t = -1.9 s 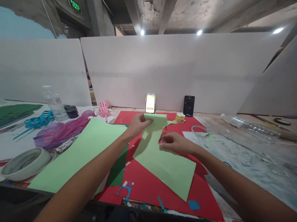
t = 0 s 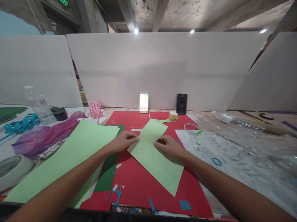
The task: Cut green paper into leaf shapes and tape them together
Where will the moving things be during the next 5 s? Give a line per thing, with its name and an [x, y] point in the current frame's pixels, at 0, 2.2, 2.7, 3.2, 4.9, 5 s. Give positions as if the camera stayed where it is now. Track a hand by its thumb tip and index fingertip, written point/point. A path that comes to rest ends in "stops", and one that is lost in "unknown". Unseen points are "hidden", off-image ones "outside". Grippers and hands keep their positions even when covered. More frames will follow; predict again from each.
light green paper sheet: [154, 155] [159, 152] [166, 158] [155, 148] [137, 151] [137, 151]
pink thread snips: hidden hidden [164, 135] [172, 122] [162, 146] [161, 148]
pink paper strip flower on a stem: [96, 110] [96, 110] [96, 110] [96, 110] hidden [117, 101]
right hand: [155, 144]/[153, 146] [160, 141]/[163, 146] [167, 138]/[168, 137] [170, 123]/[165, 131] [163, 132]/[158, 141] [161, 134]/[156, 144]

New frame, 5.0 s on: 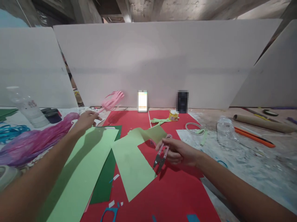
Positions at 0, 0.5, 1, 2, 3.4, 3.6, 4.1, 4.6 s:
light green paper sheet: [132, 159] [132, 159] [132, 159] [132, 159] [138, 174] [136, 173] [137, 158] [144, 163]
pink thread snips: [162, 155] [156, 143] [157, 142] [157, 142] [155, 142] [156, 141] [153, 140] [157, 143]
pink paper strip flower on a stem: [113, 101] [128, 101] [137, 108] [140, 111] [113, 121] stops
left hand: [101, 114]/[99, 117] [129, 130]/[127, 134] [132, 135]/[131, 139] [132, 137]/[130, 140] [137, 152]/[130, 144] [136, 154]/[130, 146] [129, 137]/[129, 139] [135, 136]/[133, 140]
right hand: [162, 139]/[157, 151] [162, 137]/[156, 138] [162, 138]/[158, 137] [162, 137]/[155, 134] [162, 139]/[154, 137] [161, 148]/[153, 133] [156, 150]/[151, 148] [151, 153]/[156, 155]

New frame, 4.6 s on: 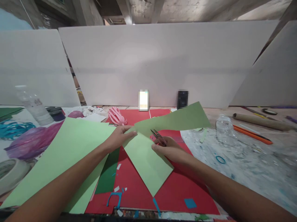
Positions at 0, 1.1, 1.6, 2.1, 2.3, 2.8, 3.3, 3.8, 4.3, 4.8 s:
light green paper sheet: [147, 153] [142, 137] [147, 138] [145, 152] [142, 159] [141, 142] [148, 150] [150, 150] [151, 151] [153, 154]
pink thread snips: [158, 138] [162, 129] [161, 131] [157, 133] [164, 129] [155, 137] [156, 134] [159, 133] stops
left hand: [138, 131]/[136, 135] [140, 137]/[129, 123] [141, 142]/[133, 121] [142, 144]/[143, 138] [143, 148]/[145, 142] [136, 132]/[140, 132] [141, 134]/[144, 133] [143, 137]/[148, 135] [144, 137]/[149, 135] [145, 139]/[150, 136]
right hand: [153, 146]/[157, 148] [162, 130]/[166, 140] [163, 129]/[165, 141] [160, 132]/[164, 144] [165, 127]/[163, 139] [158, 136]/[160, 150] [157, 134]/[159, 148] [159, 132]/[155, 144] [158, 131]/[160, 144] [159, 131]/[163, 145]

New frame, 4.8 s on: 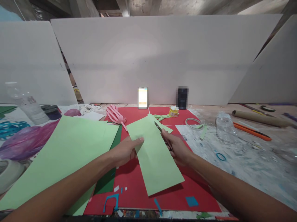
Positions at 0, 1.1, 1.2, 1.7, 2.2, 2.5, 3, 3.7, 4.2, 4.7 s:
light green paper sheet: [154, 153] [149, 155] [146, 154] [142, 155] [146, 159] [144, 156] [146, 155] [148, 161] [150, 163] [149, 164]
left hand: [146, 138]/[150, 135] [144, 134]/[147, 131] [143, 132]/[145, 130] [139, 128]/[139, 129] [141, 130]/[142, 130] [141, 130]/[143, 130] [141, 131]/[144, 131] [143, 133]/[145, 134] [144, 135]/[147, 135] [145, 136]/[148, 134]

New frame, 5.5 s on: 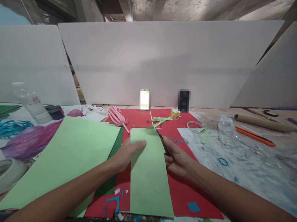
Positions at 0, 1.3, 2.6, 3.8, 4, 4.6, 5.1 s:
light green paper sheet: [149, 169] [146, 159] [154, 145] [151, 141] [154, 140] [157, 127] [160, 151]
pink thread snips: [161, 139] [164, 133] [169, 141] [174, 123] [172, 126] [177, 124] [169, 130]
pink paper strip flower on a stem: [118, 117] [118, 117] [118, 117] [118, 117] [118, 117] [118, 117] [134, 113]
left hand: [148, 140]/[150, 137] [142, 135]/[144, 132] [155, 139]/[157, 139] [151, 134]/[153, 132] [152, 135]/[154, 132] [143, 129]/[143, 135] [126, 123]/[123, 128]
right hand: [164, 137]/[163, 148] [166, 129]/[160, 135] [160, 135]/[160, 141] [170, 123]/[171, 130] [165, 128]/[170, 131] [168, 125]/[173, 130] [167, 134]/[171, 136]

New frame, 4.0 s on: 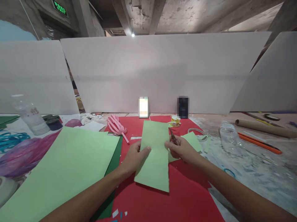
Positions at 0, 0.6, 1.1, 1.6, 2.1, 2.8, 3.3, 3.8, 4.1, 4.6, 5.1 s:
light green paper sheet: [154, 155] [158, 141] [161, 165] [160, 181] [154, 185] stops
pink thread snips: [173, 137] [178, 134] [170, 140] [164, 151] [206, 122] [202, 126] [199, 152] [200, 129] [201, 129] stops
pink paper strip flower on a stem: [116, 126] [116, 126] [134, 122] [144, 108] [169, 123] [168, 133] [165, 146] [164, 130] [167, 131] stops
left hand: [152, 147]/[154, 143] [143, 140]/[143, 147] [125, 133]/[122, 139] [134, 134]/[133, 138] [142, 144]/[138, 150] [138, 147]/[138, 151] [140, 148]/[140, 152] [135, 143]/[134, 145] [135, 145]/[136, 147] stops
right hand: [166, 139]/[171, 142] [169, 135]/[174, 140] [168, 144]/[172, 146] [160, 159]/[160, 152] [192, 123]/[196, 113] [191, 127]/[189, 125] [187, 142]/[184, 141] [186, 130]/[187, 130] [191, 130]/[194, 132] [193, 129]/[198, 132] [192, 130]/[195, 131]

